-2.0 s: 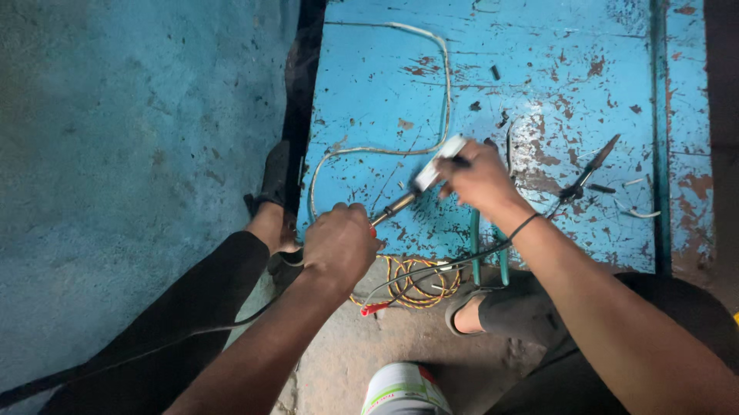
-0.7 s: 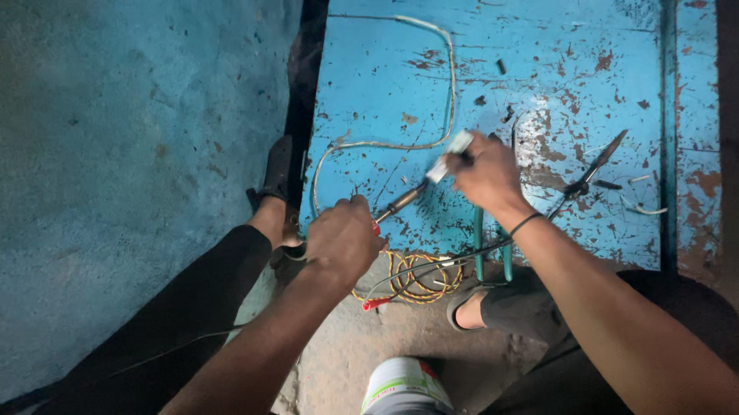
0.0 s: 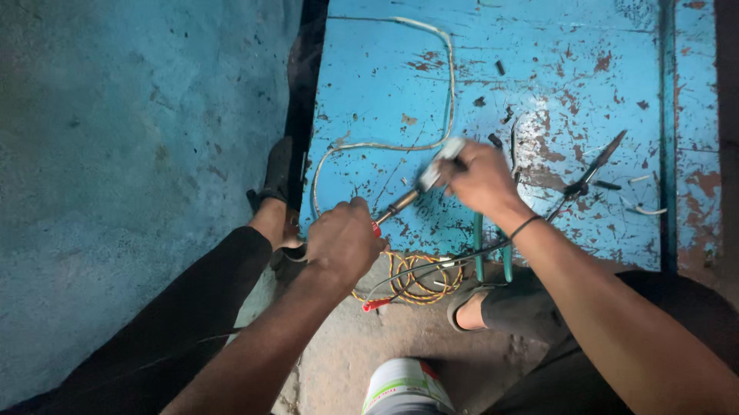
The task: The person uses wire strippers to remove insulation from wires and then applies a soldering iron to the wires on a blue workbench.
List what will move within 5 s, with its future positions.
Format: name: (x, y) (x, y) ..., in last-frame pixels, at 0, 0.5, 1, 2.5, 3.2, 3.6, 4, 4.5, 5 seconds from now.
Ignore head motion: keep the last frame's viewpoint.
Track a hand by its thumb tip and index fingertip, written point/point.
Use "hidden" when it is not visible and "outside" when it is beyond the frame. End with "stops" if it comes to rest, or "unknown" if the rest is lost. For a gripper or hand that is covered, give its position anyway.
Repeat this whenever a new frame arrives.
white rectangular block: (442, 163) (448, 158) (449, 158) (451, 158) (454, 152) (438, 165) (446, 156) stops
left hand: (386, 245)/(358, 218) (385, 246)/(358, 218) (385, 246)/(357, 219) (384, 236)/(355, 216) (380, 233)/(352, 218) (378, 238)/(351, 213) (380, 234)/(351, 217) stops

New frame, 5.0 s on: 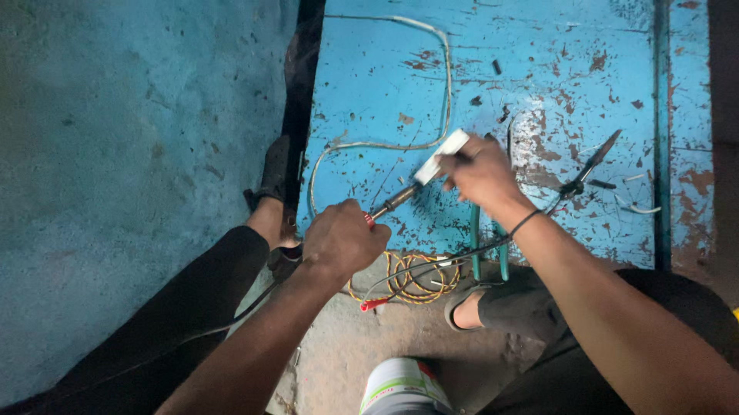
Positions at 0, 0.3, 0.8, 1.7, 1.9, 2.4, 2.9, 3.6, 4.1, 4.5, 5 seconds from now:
left hand: (379, 228)/(354, 224) (379, 228)/(353, 223) (377, 231)/(351, 217) (361, 229)/(348, 205) (362, 232)/(348, 203) (381, 239)/(350, 212) (383, 234)/(351, 213) (377, 221)/(340, 202) (377, 232)/(343, 201) (376, 231)/(343, 208) (378, 238)/(348, 218)

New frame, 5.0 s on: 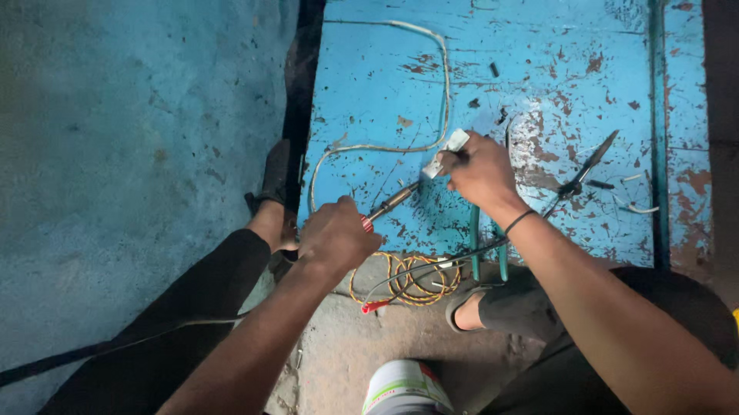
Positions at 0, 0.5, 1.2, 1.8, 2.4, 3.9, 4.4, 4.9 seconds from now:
white rectangular block: (446, 153) (438, 164) (440, 162) (440, 163) (437, 166) (443, 167) stops
left hand: (376, 237)/(347, 217) (377, 243)/(350, 237) stops
right hand: (442, 156)/(445, 155) (436, 165)/(437, 169) (436, 165)/(439, 166) (435, 166)/(437, 166) (436, 169)/(432, 165) (442, 171)/(443, 173) (440, 173)/(439, 171) (439, 172)/(436, 167)

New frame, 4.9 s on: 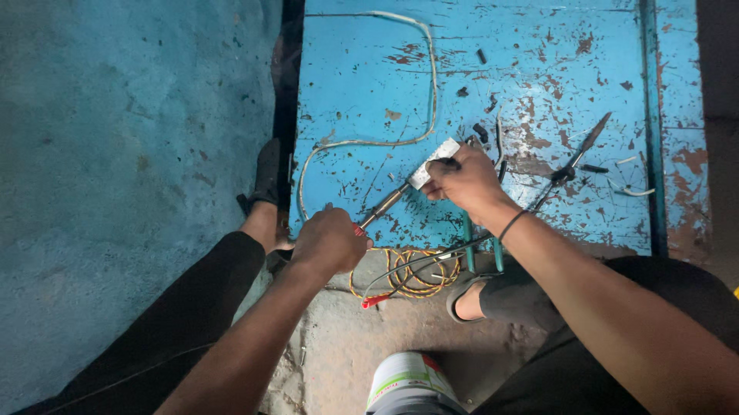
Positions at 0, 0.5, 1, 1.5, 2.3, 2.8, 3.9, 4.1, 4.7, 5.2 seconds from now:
white rectangular block: (434, 163) (445, 146) (426, 162) (430, 156) (435, 154) (431, 154) (430, 157) (430, 160) (428, 148) (436, 151)
left hand: (368, 243)/(342, 237) (369, 245)/(342, 235) (369, 245)/(343, 233) (363, 244)/(339, 221) (348, 240)/(337, 214) (344, 239)/(337, 213) (352, 237)/(337, 210) (355, 249)/(331, 223) (365, 243)/(331, 222) (380, 232)/(341, 218)
right hand: (431, 166)/(428, 162) (439, 152)/(439, 151) (426, 164)/(425, 162) (427, 162)/(426, 160) (428, 166)/(427, 164) (427, 165)/(426, 164) (423, 165)/(426, 162) (430, 164)/(429, 162) (423, 158)/(425, 153) (429, 163)/(430, 159)

